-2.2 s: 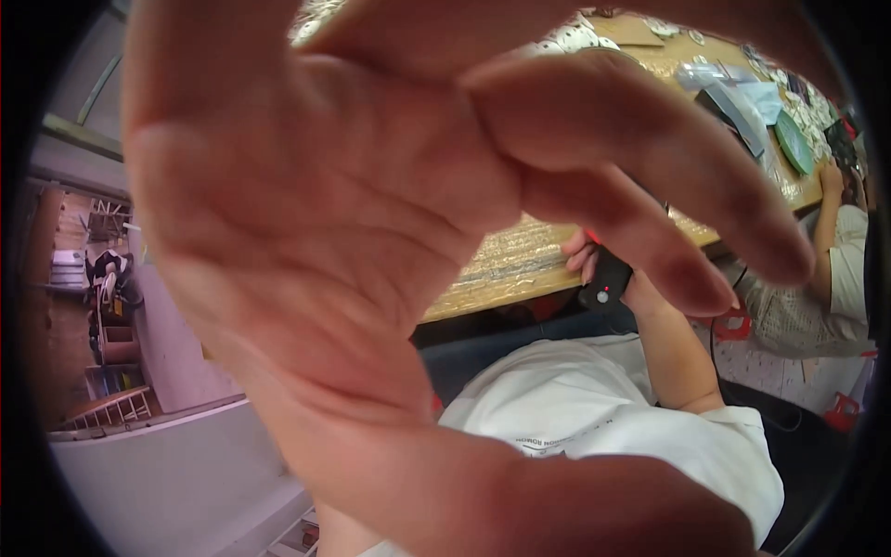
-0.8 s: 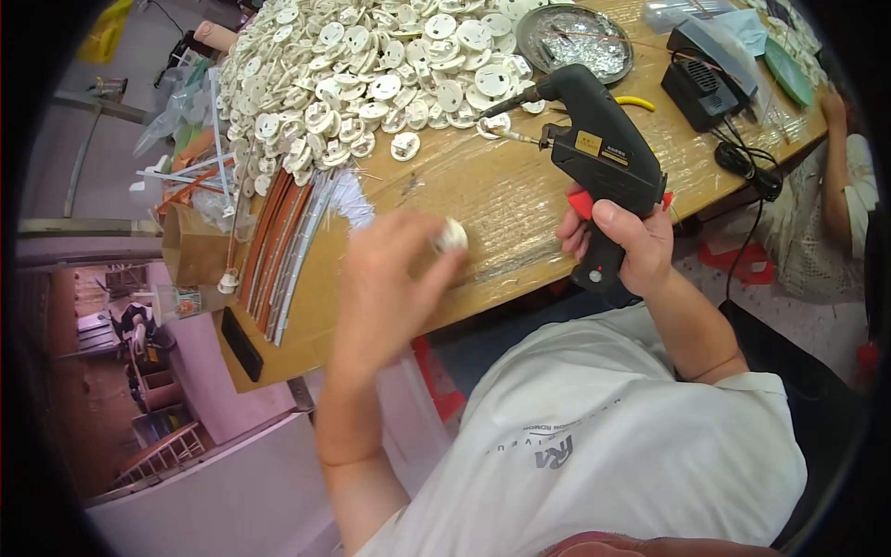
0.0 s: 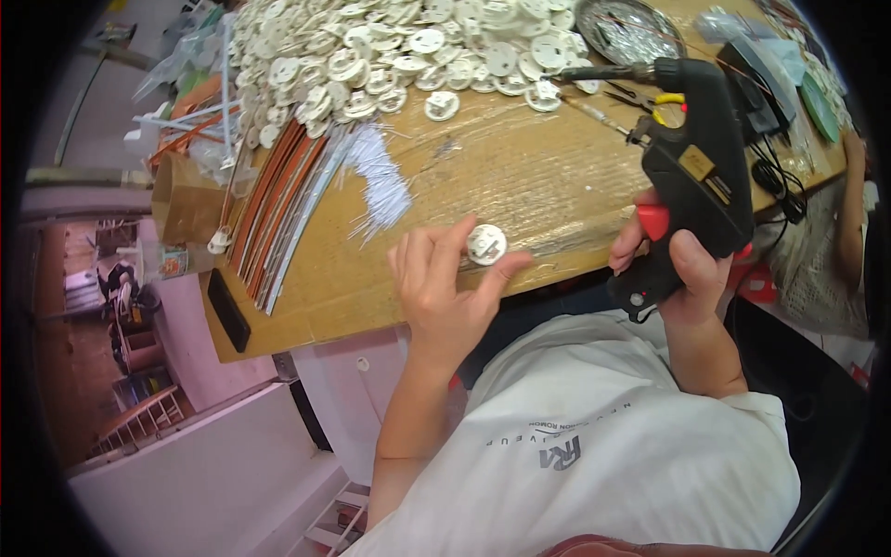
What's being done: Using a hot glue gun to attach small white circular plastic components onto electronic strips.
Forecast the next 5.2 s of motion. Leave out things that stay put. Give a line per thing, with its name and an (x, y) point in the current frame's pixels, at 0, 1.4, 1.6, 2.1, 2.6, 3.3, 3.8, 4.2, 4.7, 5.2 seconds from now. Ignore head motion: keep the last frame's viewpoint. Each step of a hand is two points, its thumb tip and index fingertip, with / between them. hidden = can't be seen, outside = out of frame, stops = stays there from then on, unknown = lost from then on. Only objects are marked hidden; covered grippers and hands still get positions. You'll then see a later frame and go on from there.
black soldering gun with red trigger: (696, 174) (639, 167) (641, 169) (639, 169) (675, 189) (641, 239) (633, 243) (628, 243) stops
short white wire: hidden hidden (405, 167) (424, 180) (437, 218) (454, 267) stops
left hand: (495, 251)/(473, 221) (410, 183)/(403, 182) (403, 173)/(396, 171) (408, 204)/(414, 186) (476, 258)/(472, 256) (467, 260)/(463, 258) stops
right hand: (687, 229)/(641, 189) (628, 231)/(599, 193) (626, 234)/(595, 197) (627, 233)/(597, 195) (656, 246)/(628, 203) (637, 307)/(625, 229) (629, 311)/(620, 285) (625, 313)/(618, 284) (622, 317)/(619, 294) (623, 314)/(620, 294)

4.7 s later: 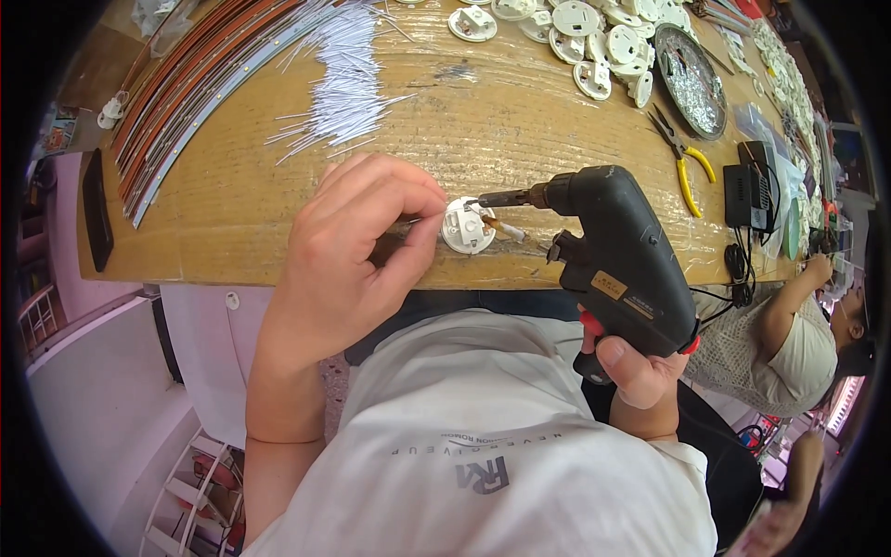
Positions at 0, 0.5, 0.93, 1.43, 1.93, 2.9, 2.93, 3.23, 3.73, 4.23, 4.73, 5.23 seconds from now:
black soldering gun with red trigger: (626, 272) (625, 271) (625, 272) (656, 275) (654, 243) (572, 202) (567, 216) (567, 229) (564, 203) (643, 208) (636, 210) (638, 213)
white round plastic disc: (468, 224) (468, 224) (469, 226) (473, 228) (474, 226) (467, 237) (468, 237) (472, 238) (478, 239) stops
left hand: (428, 219)/(430, 216) (431, 221)/(431, 214) (431, 222)/(431, 216) (428, 220)/(433, 217) (432, 224)/(434, 219) (431, 225)/(439, 211) (432, 227)/(440, 212) (452, 228)/(457, 213) (452, 227)/(453, 220) stops
right hand: (597, 347)/(599, 320) (599, 344)/(598, 321) (596, 345)/(599, 321) (619, 343)/(616, 281) (616, 327)/(596, 255) (535, 304)/(546, 242) (535, 318)/(554, 258) (524, 325)/(541, 264) (535, 292)/(516, 237) (613, 290)/(573, 226) stops

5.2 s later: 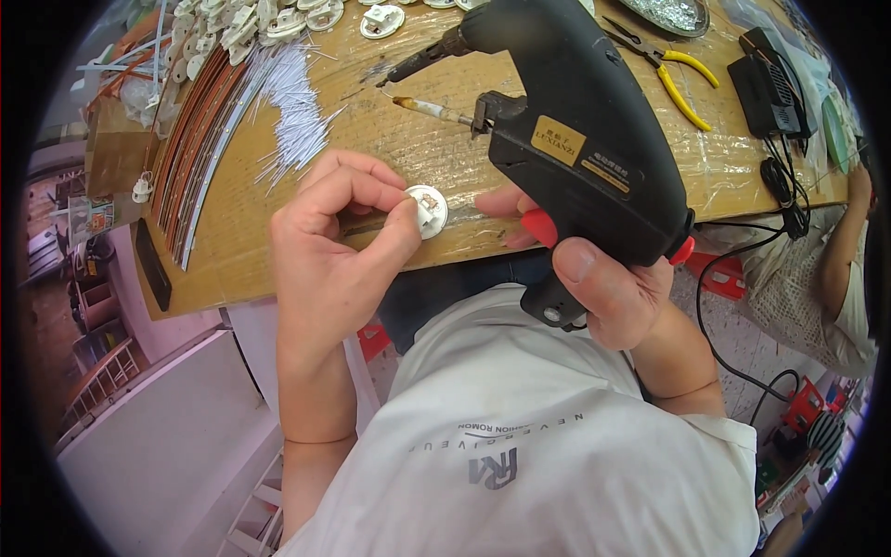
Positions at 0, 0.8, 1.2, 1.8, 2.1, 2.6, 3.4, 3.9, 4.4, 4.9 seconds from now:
black soldering gun with red trigger: (588, 142) (620, 201) (599, 209) (596, 208) (593, 210) (627, 202) (788, 84) (671, 85) (529, 126) (493, 148)
left hand: (408, 208)/(402, 209) (410, 211)/(403, 208) (409, 212)/(402, 209) (410, 211)/(403, 208) (409, 212)/(402, 208) (416, 210)/(409, 207) (412, 213)/(404, 212) (415, 206)/(409, 203) (404, 221)/(396, 202) (397, 204)/(387, 188)
right hand: (566, 248)/(517, 182) (603, 300)/(574, 230) (601, 293)/(572, 239) (599, 293)/(569, 247) (594, 292)/(573, 249) (620, 289)/(587, 246) (739, 82)/(728, 87) (644, 146)/(642, 99) (526, 222)/(478, 193) (498, 238)/(456, 198)

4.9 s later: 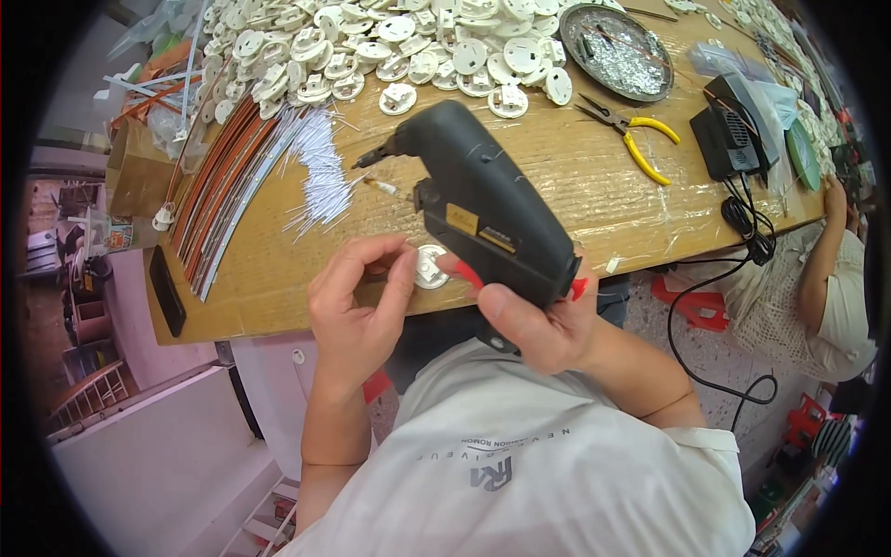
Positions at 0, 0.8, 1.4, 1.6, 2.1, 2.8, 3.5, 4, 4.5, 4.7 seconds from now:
black soldering gun with red trigger: (490, 216) (588, 179) (574, 156) (590, 165) (560, 172) (557, 178) (561, 168) (569, 167) (577, 169) (569, 171)
white round plastic disc: (430, 266) (432, 264) (420, 244) stops
left hand: (410, 258)/(403, 245) (429, 280)/(416, 251) (421, 261)/(388, 218) (453, 269)/(401, 200) (448, 254)/(392, 211) (429, 258)/(374, 221) (425, 253)/(385, 221) (419, 256)/(381, 222) (426, 252)/(390, 223) (430, 253)/(393, 226)
right hand: (494, 286)/(461, 255) (547, 242)/(509, 214) (567, 224)/(558, 195) (586, 235)/(571, 195) (561, 239)/(557, 187) (566, 246)/(565, 199) (564, 237)/(561, 202) (571, 237)/(566, 207) (581, 238)/(572, 207) (573, 242)/(567, 202)

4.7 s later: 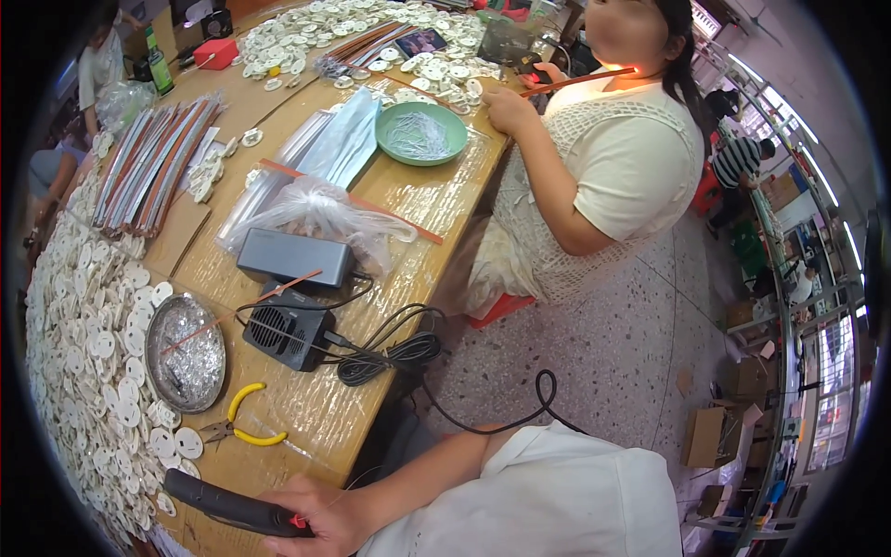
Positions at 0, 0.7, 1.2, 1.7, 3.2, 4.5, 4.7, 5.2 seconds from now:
black soldering gun with red trigger: (237, 507) (232, 488) (278, 339) (337, 438) (245, 480) (311, 446) (283, 438) (262, 447)
right hand: (276, 545)/(257, 518) (263, 543)/(250, 526) (267, 448)/(234, 399) (328, 509)/(296, 486) (283, 521)/(257, 487) (332, 503)/(302, 479) (302, 499)/(295, 484) (289, 496)/(282, 482)

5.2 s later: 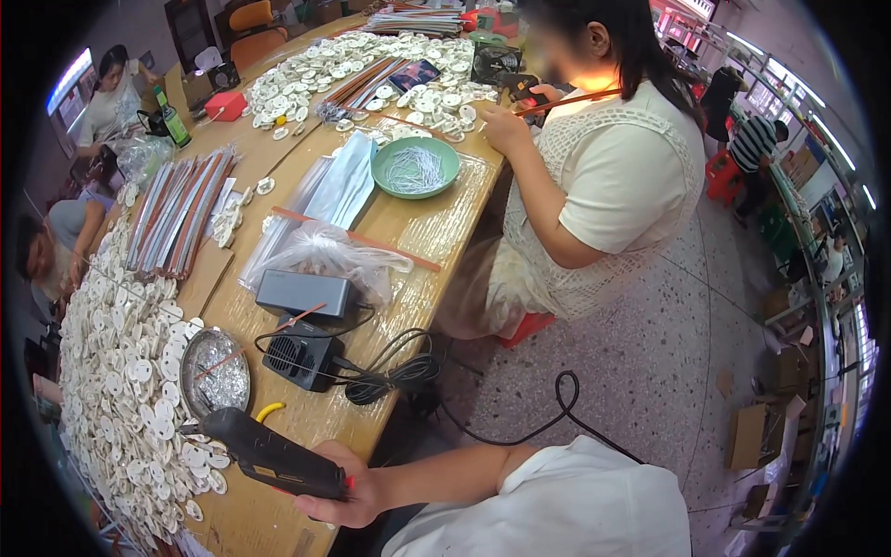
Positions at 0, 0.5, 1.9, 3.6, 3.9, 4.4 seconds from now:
black soldering gun with red trigger: (276, 457) (272, 452) (325, 404) (324, 408) (271, 464) (257, 472)
left hand: outside outside outside outside outside (198, 532)/(185, 526)
right hand: (298, 501)/(292, 487) (294, 499)/(282, 483) (334, 464)/(316, 445) (369, 434)/(261, 368) (302, 499)/(281, 470) (276, 499)/(267, 478)

